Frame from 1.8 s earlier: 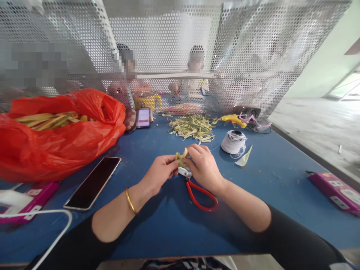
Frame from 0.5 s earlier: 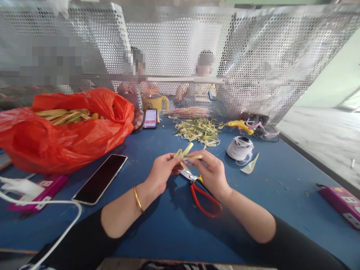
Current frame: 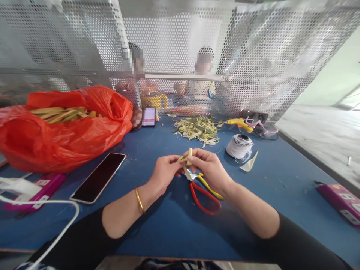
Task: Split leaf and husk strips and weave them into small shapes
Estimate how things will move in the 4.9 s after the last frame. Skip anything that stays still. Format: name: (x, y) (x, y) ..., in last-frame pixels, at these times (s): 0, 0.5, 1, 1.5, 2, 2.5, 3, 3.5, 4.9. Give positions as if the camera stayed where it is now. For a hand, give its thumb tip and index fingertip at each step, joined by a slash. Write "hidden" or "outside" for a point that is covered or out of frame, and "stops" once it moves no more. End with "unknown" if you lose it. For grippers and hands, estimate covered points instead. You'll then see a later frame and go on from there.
pale green woven leaf strips: (186, 159) (186, 158) (188, 163) (190, 171) (192, 170) (190, 166) (184, 157) stops
left hand: (190, 160)/(190, 161) (187, 160)/(188, 158) (187, 165)/(190, 162) (188, 171)/(191, 174) (198, 171)/(195, 177) (195, 168)/(189, 179) (192, 160)/(189, 167) (189, 161)/(188, 164) (192, 161)/(186, 165)
right hand: (187, 156)/(186, 159) (190, 160)/(192, 170) (190, 161)/(190, 170) (188, 162)/(193, 167) (194, 150)/(195, 158) (195, 150)/(195, 156) (190, 160)/(186, 162) (180, 172)/(180, 173) (187, 152)/(192, 164)

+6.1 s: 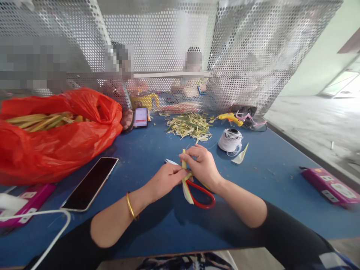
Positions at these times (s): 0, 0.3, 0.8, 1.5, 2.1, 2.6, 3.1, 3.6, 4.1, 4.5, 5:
pale green woven leaf strips: (186, 176) (187, 179) (180, 165) (176, 156) (177, 159) (172, 155) (171, 155) (179, 163) (182, 171) (184, 176) (180, 165)
left hand: (190, 171)/(184, 187) (198, 179)/(195, 191) (185, 158)/(186, 169) (185, 159)/(184, 160) (187, 160)/(184, 163) (178, 152)/(176, 156) (181, 155)/(175, 157) (188, 162)/(183, 168) (186, 167)/(184, 179) (187, 174)/(180, 185) (186, 160)/(185, 170)
right hand: (180, 154)/(184, 166) (178, 155)/(182, 167) (188, 148)/(189, 154) (175, 170)/(179, 177) (170, 181)/(175, 187) (176, 160)/(182, 164) (179, 162)/(184, 172) (180, 152)/(185, 158) (181, 154)/(181, 157) (179, 157)/(184, 166) (182, 149)/(189, 154)

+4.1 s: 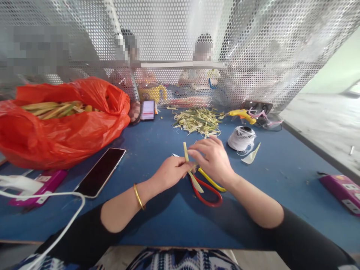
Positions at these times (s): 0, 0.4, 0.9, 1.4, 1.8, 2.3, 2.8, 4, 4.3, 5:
pale green woven leaf strips: (190, 168) (192, 173) (188, 161) (188, 159) (181, 147) (182, 139) (182, 148) (195, 180) (195, 178) (185, 157)
left hand: (195, 164)/(191, 176) (195, 172)/(188, 182) (195, 157)/(193, 166) (194, 155)/(193, 160) (188, 151)/(187, 149) (184, 156)/(186, 139) (188, 149)/(186, 148) (201, 176)/(200, 187) (201, 172)/(199, 183) (188, 155)/(188, 165)
right hand: (190, 150)/(190, 153) (188, 153)/(193, 163) (191, 145)/(198, 151) (201, 139)/(201, 140) (182, 162)/(185, 173) (194, 149)/(195, 159) (189, 155)/(193, 165) (184, 161)/(187, 165) (190, 155)/(192, 162) (189, 157)/(192, 167)

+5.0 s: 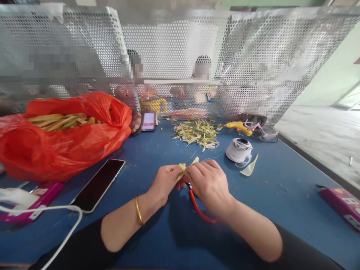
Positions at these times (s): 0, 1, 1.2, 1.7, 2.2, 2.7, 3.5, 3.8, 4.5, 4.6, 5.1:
pale green woven leaf strips: (183, 169) (184, 164) (187, 166) (181, 160) (187, 170) (187, 167) (181, 159) (178, 158) (185, 165) (184, 166) (185, 169)
left hand: (186, 166)/(186, 177) (190, 166)/(190, 164) (190, 165)/(191, 164) (183, 162)/(182, 161) (194, 175)/(189, 179) (194, 172)/(192, 171) (183, 160)/(181, 159) (180, 158)/(179, 157) (187, 169)/(182, 165) (188, 170)/(182, 166) (190, 172)/(184, 170)
right hand: (187, 169)/(190, 179) (184, 175)/(180, 178) (189, 164)/(192, 170) (187, 165)/(187, 167) (190, 162)/(189, 168) (189, 163)/(191, 170) (185, 169)/(185, 174) (187, 161)/(186, 163) (187, 164)/(187, 169) (187, 165)/(186, 170) (188, 171)/(189, 175)

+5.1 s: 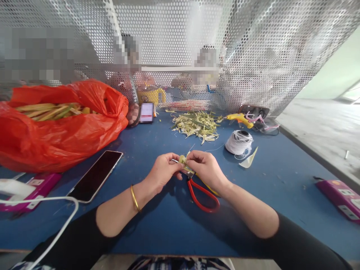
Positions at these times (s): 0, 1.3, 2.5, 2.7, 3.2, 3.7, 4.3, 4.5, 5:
pale green woven leaf strips: (183, 161) (188, 167) (190, 170) (185, 162) (184, 162) (180, 151) stops
left hand: (189, 164)/(183, 162) (190, 172)/(187, 167) (200, 174)/(188, 182) (195, 164)/(188, 172) (193, 163)/(187, 171) (188, 157)/(189, 157) (189, 155)/(187, 154) (184, 151)/(183, 151) (187, 155)/(184, 156)
right hand: (187, 163)/(187, 167) (186, 162)/(190, 159) (185, 156)/(188, 161) (187, 150)/(190, 158) (191, 150)/(192, 156) (180, 157)/(181, 164) (183, 157)/(187, 164) (183, 158)/(188, 166) (179, 161)/(182, 174)

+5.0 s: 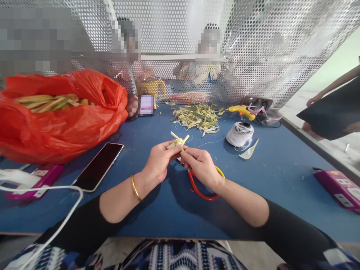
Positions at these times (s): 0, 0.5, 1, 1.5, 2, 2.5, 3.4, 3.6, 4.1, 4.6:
pale green woven leaf strips: (179, 143) (181, 146) (181, 144) (180, 146) (185, 150) (186, 162) (182, 154) (183, 156) (185, 158) (181, 141)
left hand: (188, 146)/(185, 147) (186, 146)/(185, 145) (186, 147)/(184, 149) (190, 147)/(181, 155) (195, 153)/(188, 158) (196, 159)/(186, 170) (188, 143)/(188, 156) (192, 149)/(188, 160) (194, 154)/(189, 164) (189, 145)/(187, 141)
right hand: (180, 152)/(183, 165) (186, 144)/(190, 151) (186, 148)/(188, 158) (184, 154)/(189, 163) (190, 143)/(193, 151) (185, 150)/(189, 155) (188, 141)/(188, 148) (187, 145)/(188, 151) (190, 139)/(192, 147) (181, 149)/(183, 159)

